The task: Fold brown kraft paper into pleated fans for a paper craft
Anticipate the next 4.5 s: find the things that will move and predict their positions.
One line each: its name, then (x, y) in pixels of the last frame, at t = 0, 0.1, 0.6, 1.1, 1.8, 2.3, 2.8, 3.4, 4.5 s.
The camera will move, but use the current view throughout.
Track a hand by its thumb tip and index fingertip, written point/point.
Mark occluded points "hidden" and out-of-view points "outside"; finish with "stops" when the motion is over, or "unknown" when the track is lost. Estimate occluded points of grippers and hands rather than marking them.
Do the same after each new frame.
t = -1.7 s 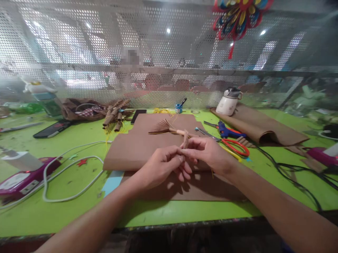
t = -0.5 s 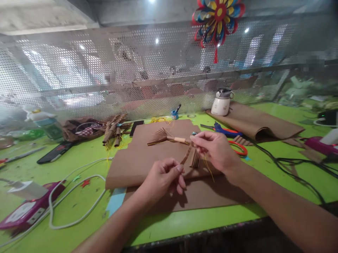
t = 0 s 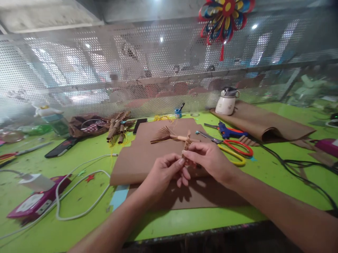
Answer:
small pleated brown paper fan: (186, 145) (187, 146) (186, 150) (180, 166) (183, 158) (190, 153) (187, 151) (181, 148) (178, 148)
left hand: (185, 159)/(188, 168) (186, 161)/(188, 169) (186, 162)/(189, 168) (184, 168)/(181, 173) (181, 170)/(185, 175) (185, 167)/(194, 170) (191, 165)/(193, 174) (187, 161)/(190, 167) (187, 161)/(192, 167)
right hand: (184, 154)/(186, 160) (185, 154)/(188, 161) (184, 158)/(186, 162) (186, 168)/(182, 173) (189, 158)/(181, 153) (189, 149)/(188, 155) (187, 149)/(186, 154) (185, 150)/(186, 157) (186, 150)/(188, 159)

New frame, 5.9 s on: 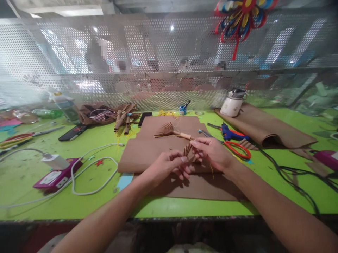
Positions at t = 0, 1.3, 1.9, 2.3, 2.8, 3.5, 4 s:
small pleated brown paper fan: (187, 150) (164, 131) stops
accordion-pleated brown paper piece: (199, 157) (197, 158) (197, 158) (182, 156) (181, 148) (186, 150) (187, 152)
left hand: (188, 158)/(189, 163) (183, 160)/(183, 166) (184, 158)/(184, 164) (181, 150)/(184, 160) (181, 150)/(180, 154) (183, 152)/(184, 148) (183, 156)/(189, 156)
right hand: (192, 143)/(192, 148) (175, 137)/(175, 136) (206, 154)/(196, 156) (190, 151)/(185, 155) (192, 141)/(188, 136) (186, 148)/(181, 148) (186, 150)/(181, 149)

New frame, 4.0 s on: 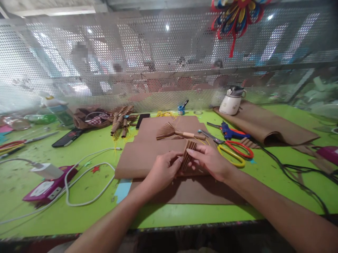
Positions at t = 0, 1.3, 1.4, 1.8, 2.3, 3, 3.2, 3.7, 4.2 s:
accordion-pleated brown paper piece: (188, 155) (182, 155) (182, 155) (182, 155) (181, 155) (179, 154) (179, 153) (180, 151) (182, 147)
left hand: (184, 159)/(190, 158) (179, 154)/(175, 158) (178, 153)/(174, 158) (177, 152)/(173, 157) (177, 150)/(172, 156) (172, 148)/(168, 154) (170, 147)/(167, 153) (171, 145)/(174, 148) (173, 146)/(182, 151)
right hand: (187, 152)/(182, 152) (184, 162)/(183, 161) (184, 162)/(183, 162) (184, 160)/(183, 162) (182, 161)/(185, 167) (183, 161)/(186, 169) (184, 161)/(187, 168) (182, 158)/(186, 165) (183, 155)/(185, 163)

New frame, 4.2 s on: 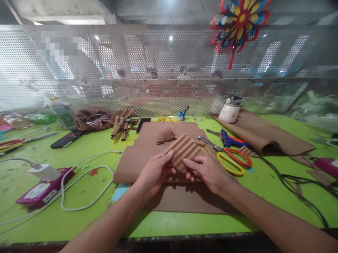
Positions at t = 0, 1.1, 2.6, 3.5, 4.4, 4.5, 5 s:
accordion-pleated brown paper piece: (184, 153) (183, 153) (175, 146) (161, 131) (166, 134) stops
scissors with red and yellow handles: (229, 156) (229, 156) (231, 154) (193, 187) (195, 185) stops
left hand: (175, 152)/(183, 157) (174, 152)/(180, 154) (166, 147)/(172, 145) (149, 136)/(155, 132) (154, 138)/(163, 136) stops
right hand: (183, 161)/(185, 169) (182, 164)/(185, 174) (237, 158)/(228, 149) (186, 179)/(187, 158) (187, 176)/(185, 160) stops

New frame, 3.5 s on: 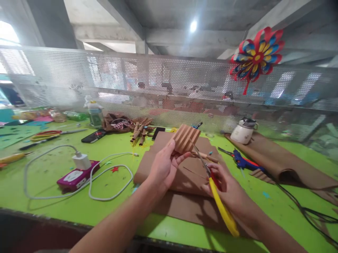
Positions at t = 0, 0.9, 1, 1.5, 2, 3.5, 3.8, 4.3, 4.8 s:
accordion-pleated brown paper piece: (186, 139) (191, 142) (191, 142) (190, 142) (188, 143) (193, 150) (194, 151) (197, 154) (198, 154)
left hand: (176, 142)/(180, 140) (181, 144)/(187, 143) (181, 144)/(188, 143) (183, 145)/(188, 142) (183, 145)/(188, 144) (190, 152)/(195, 154) (189, 152)/(194, 157) (191, 156)/(198, 161) (192, 158)/(196, 170)

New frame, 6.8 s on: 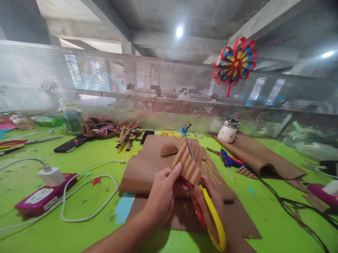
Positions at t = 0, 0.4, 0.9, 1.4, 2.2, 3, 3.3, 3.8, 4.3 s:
accordion-pleated brown paper piece: (188, 162) (188, 164) (188, 165) (186, 165) (181, 160) (165, 151) (168, 151) (180, 165) (180, 190)
scissors with red and yellow handles: hidden (205, 198) (204, 197) (202, 198) (230, 164) (234, 173) (266, 199) stops
large folded kraft paper sheet: (177, 183) (177, 183) (177, 183) (177, 183) (177, 183) (177, 183) (177, 183) (188, 173) (186, 178)
left hand: (183, 166)/(189, 179) (183, 167)/(185, 180) (182, 167)/(184, 181) (183, 166)/(186, 180) (178, 162)/(181, 170) (162, 152)/(161, 156) (167, 152)/(167, 158) (180, 167)/(179, 171) (183, 193)/(187, 197)

